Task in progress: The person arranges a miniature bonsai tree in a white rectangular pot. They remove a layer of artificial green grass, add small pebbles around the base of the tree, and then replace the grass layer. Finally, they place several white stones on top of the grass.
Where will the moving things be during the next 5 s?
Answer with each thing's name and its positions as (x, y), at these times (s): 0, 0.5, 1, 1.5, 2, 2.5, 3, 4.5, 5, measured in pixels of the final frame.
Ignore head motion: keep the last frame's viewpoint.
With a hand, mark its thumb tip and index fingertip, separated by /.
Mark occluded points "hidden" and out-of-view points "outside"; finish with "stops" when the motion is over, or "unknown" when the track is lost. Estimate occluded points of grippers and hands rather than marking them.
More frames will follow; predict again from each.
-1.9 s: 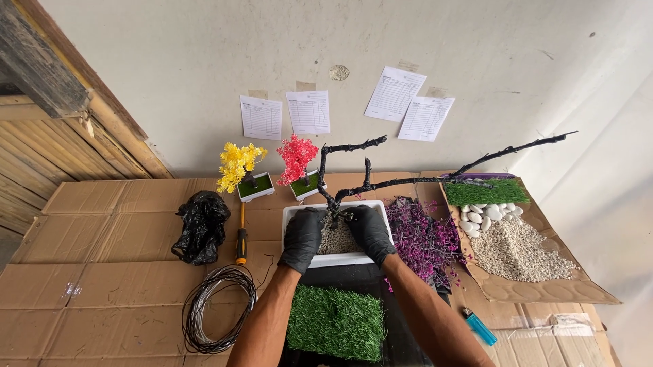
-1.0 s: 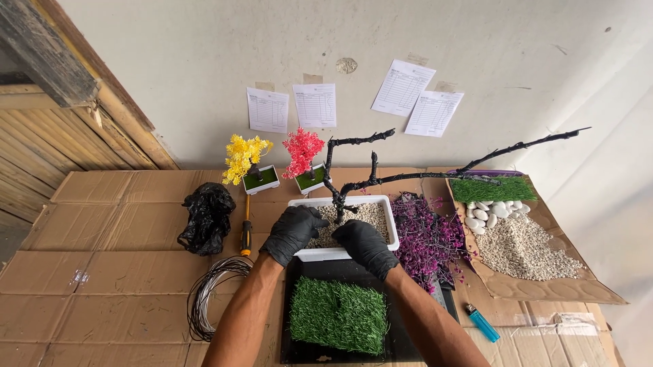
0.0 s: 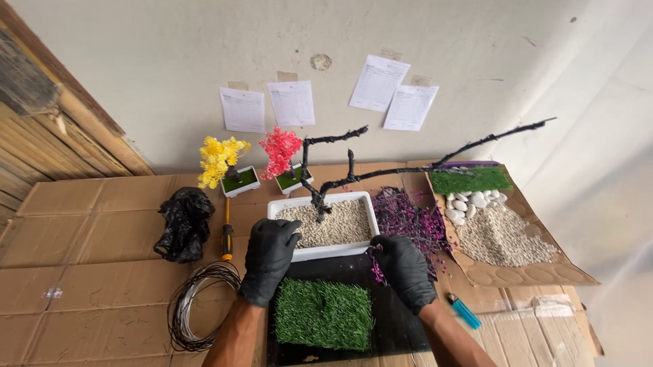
handful of small beige pebbles: hidden hidden hidden hidden hidden hidden hidden (503, 223) (529, 226)
left hand: (302, 234)/(303, 222) (295, 276)/(290, 263) (298, 313)/(292, 298) (307, 315)/(303, 302) (282, 271)/(280, 256) (301, 232)/(300, 214) (407, 282)/(416, 263) (492, 207)/(500, 204) (528, 207)/(535, 206)
right hand: (371, 254)/(371, 249) (365, 259)/(364, 260) (365, 253)/(372, 259) (362, 254)/(365, 255) (370, 260)/(376, 252) (358, 237)/(361, 222) (498, 219)/(493, 213) (484, 223)/(500, 208) (503, 216)/(505, 206)

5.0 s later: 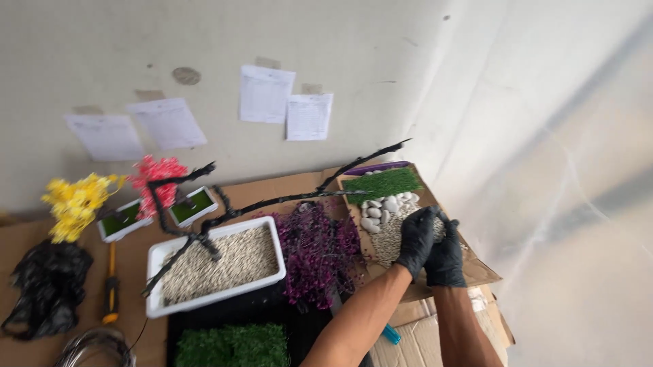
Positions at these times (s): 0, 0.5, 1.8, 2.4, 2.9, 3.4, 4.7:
handful of small beige pebbles: (437, 228) (441, 231) (214, 253) (189, 265) (175, 270) hidden hidden
left hand: (435, 209)/(441, 207) (432, 213)/(441, 213) (174, 236)/(198, 227) (129, 257)/(158, 241) (119, 261)/(150, 235) (84, 274)/(120, 236) (165, 273)/(154, 251)
right hand: (411, 222)/(415, 209) (422, 226)/(410, 219) (236, 251)/(232, 256) (211, 246)/(202, 248) (169, 256)/(170, 254) (173, 273)/(167, 255) (163, 339)/(166, 290)

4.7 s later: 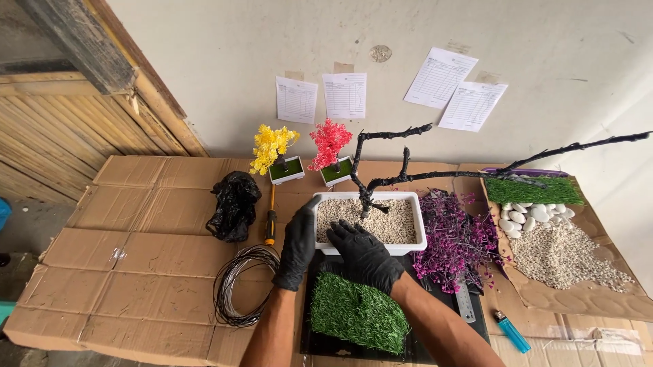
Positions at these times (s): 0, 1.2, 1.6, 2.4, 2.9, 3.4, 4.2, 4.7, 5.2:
left hand: (325, 218)/(318, 200) (355, 217)/(353, 204) (362, 206)/(353, 199) (358, 220)/(359, 213) (343, 224)/(354, 205) (361, 232)/(357, 214) (354, 233)/(347, 213) (357, 231)/(362, 206) (372, 251)/(363, 222)
right hand: (324, 267)/(328, 232) (376, 220)/(369, 198) (372, 214)/(369, 203) (378, 210)/(375, 203) (380, 213)/(377, 195) (389, 223)/(385, 213) (369, 234)/(376, 211) (370, 238)/(370, 202) (367, 263)/(365, 220)

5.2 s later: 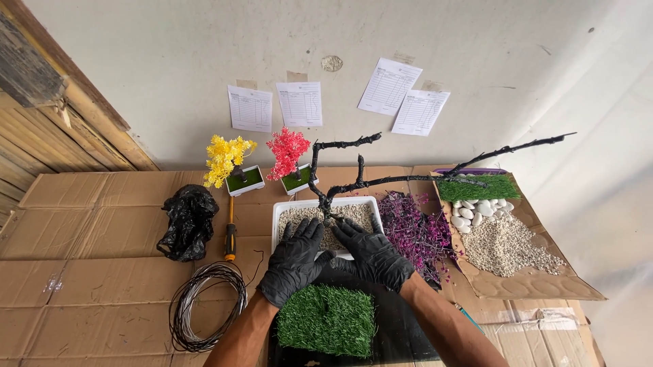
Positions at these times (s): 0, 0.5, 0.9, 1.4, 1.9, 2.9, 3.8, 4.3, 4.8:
left hand: (336, 258)/(325, 230) (332, 258)/(323, 232) (331, 249)/(316, 216) (331, 266)/(323, 229) (322, 243)/(313, 218) (313, 242)/(303, 217) (314, 237)/(303, 213) (303, 245)/(292, 220) (300, 312)/(280, 293)
right hand: (331, 271)/(327, 228) (338, 254)/(346, 216) (333, 256)/(335, 214) (331, 275)/(327, 233) (336, 250)/(341, 213) (344, 271)/(349, 233) (335, 242)/(344, 212) (346, 265)/(355, 231) (359, 327)/(374, 315)

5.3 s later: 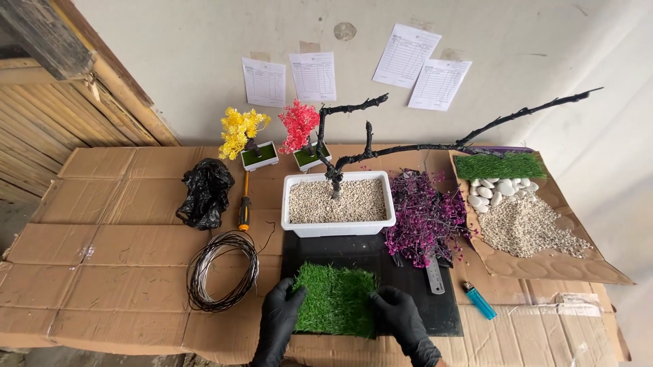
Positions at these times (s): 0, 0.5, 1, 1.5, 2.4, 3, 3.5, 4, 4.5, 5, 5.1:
artificial grass mat: (335, 300) (336, 246) (342, 217) (341, 215) (341, 199) (341, 197) (336, 199) stops
left hand: (305, 287)/(295, 278) (298, 234)/(292, 223) (305, 205)/(296, 189) (328, 198)/(312, 187) (312, 184)/(308, 176) (320, 180)/(309, 174) (337, 209)/(334, 185) (337, 214)/(332, 182) (320, 209)/(315, 177) (317, 212)/(313, 185) (309, 201)/(306, 178)
right hand: (370, 294)/(370, 296) (380, 229)/(380, 223) (373, 199)/(376, 191) (362, 196)/(368, 192) (367, 180)/(367, 177) (360, 175)/(365, 168) (340, 213)/(349, 197) (345, 216)/(356, 192) (342, 212)/(343, 180) (344, 213)/(348, 182) (357, 206)/(354, 184)

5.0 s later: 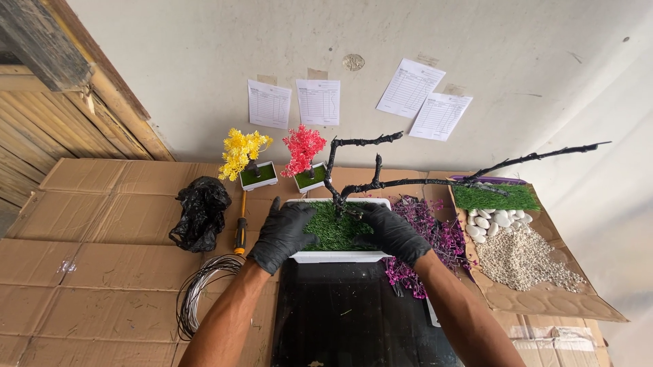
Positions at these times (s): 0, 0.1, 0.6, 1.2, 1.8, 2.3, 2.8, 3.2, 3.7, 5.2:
left hand: (318, 238)/(315, 209) (310, 226)/(308, 202) (306, 232)/(305, 214) (310, 231)/(307, 215) (324, 263)/(317, 245) (329, 250)/(315, 234) (320, 271)/(312, 251) (318, 273)/(312, 254) (319, 271)/(311, 253) (330, 228)/(324, 215)
right hand: (348, 241)/(351, 209) (361, 234)/(358, 211) (376, 241)/(374, 230) (371, 249)/(369, 239) (357, 273)/(363, 250) (346, 275)/(360, 236) (463, 213)/(465, 207) (470, 207)/(483, 216) (482, 212)/(484, 212) (378, 210)/(373, 202)

